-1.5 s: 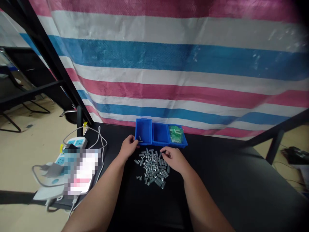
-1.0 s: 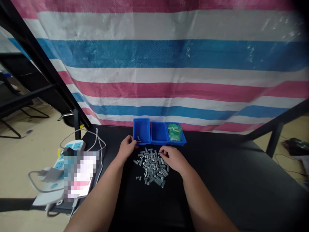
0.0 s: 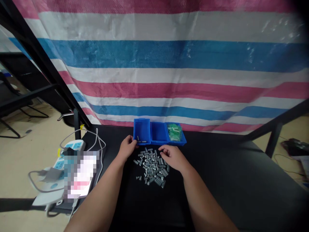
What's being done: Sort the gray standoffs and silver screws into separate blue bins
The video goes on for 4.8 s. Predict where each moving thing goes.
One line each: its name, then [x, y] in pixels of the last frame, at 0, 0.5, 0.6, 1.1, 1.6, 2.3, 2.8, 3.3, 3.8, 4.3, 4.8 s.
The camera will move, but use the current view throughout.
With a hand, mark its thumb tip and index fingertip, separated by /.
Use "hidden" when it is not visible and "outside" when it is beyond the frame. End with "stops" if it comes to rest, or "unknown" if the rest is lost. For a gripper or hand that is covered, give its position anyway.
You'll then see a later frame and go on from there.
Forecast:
right hand: [161, 154]/[158, 151] [160, 157]/[155, 151] [160, 156]/[157, 152] [156, 154]/[156, 155] [159, 150]/[158, 149] [167, 158]/[169, 156] [153, 156]/[152, 140] [165, 159]/[161, 154] [159, 158]/[161, 159] [162, 154]/[159, 152] [162, 161]/[160, 158]

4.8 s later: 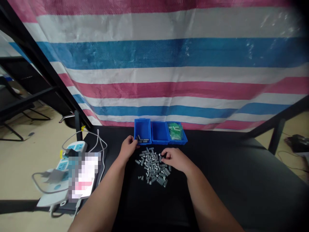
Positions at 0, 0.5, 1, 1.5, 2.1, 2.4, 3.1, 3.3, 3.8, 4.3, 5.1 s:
gray metal standoff: hidden hidden hidden hidden hidden hidden [169, 167] [169, 165] [168, 163] [170, 159] hidden
right hand: [163, 160]/[161, 157] [165, 158]/[165, 156] [154, 152]/[152, 143] [164, 161]/[162, 159] [162, 156]/[163, 156] [156, 154]/[156, 156] [167, 158]/[168, 158] [169, 170]/[169, 165] [170, 167]/[168, 163] [171, 161]/[170, 160] [158, 158]/[159, 158]

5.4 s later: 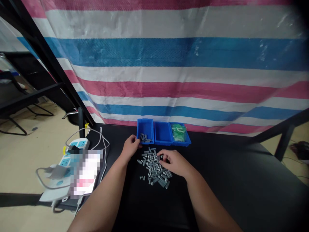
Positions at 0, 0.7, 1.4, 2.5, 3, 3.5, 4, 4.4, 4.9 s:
right hand: [161, 162]/[157, 158] [170, 172]/[170, 167] [166, 163]/[165, 159] [157, 152]/[156, 144] [166, 164]/[162, 161] [165, 154]/[164, 151] [160, 151]/[158, 149] [163, 159]/[159, 153] [164, 154]/[164, 153]

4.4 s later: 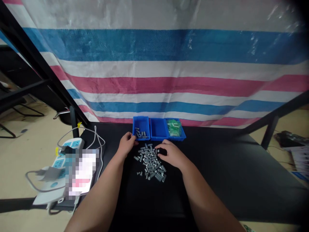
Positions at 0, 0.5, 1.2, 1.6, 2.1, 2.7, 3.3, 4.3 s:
right hand: [159, 154]/[155, 149] [160, 149]/[160, 148] [162, 144]/[161, 145] [161, 126]/[160, 125] unknown

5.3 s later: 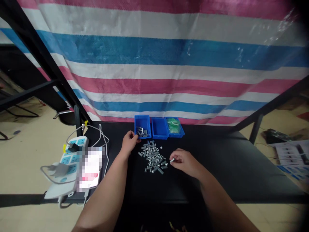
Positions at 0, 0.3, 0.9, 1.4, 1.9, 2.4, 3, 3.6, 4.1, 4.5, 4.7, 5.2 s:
gray metal standoff: [172, 160] [152, 130] hidden hidden hidden hidden hidden hidden hidden hidden hidden hidden
right hand: [172, 163]/[170, 162] [155, 137]/[154, 132] [169, 167]/[168, 163] [169, 168]/[166, 169] [155, 145]/[155, 143] [160, 160]/[158, 158] [161, 157]/[161, 155] [164, 157]/[163, 155] [152, 140]/[155, 139] [162, 156]/[161, 155] [163, 156]/[160, 155] [160, 150]/[159, 148]

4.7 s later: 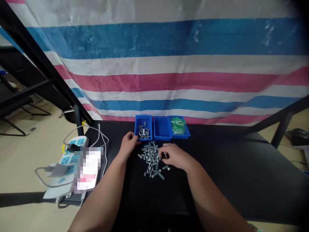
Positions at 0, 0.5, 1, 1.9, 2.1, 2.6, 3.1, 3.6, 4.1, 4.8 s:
right hand: [164, 159]/[161, 158] [161, 153]/[160, 152] [153, 147]/[152, 137] [159, 154]/[157, 154] [160, 154]/[158, 154] [158, 160]/[158, 161] [158, 147]/[157, 147] [156, 147]/[156, 147] [155, 157]/[154, 156] [156, 145]/[153, 143]

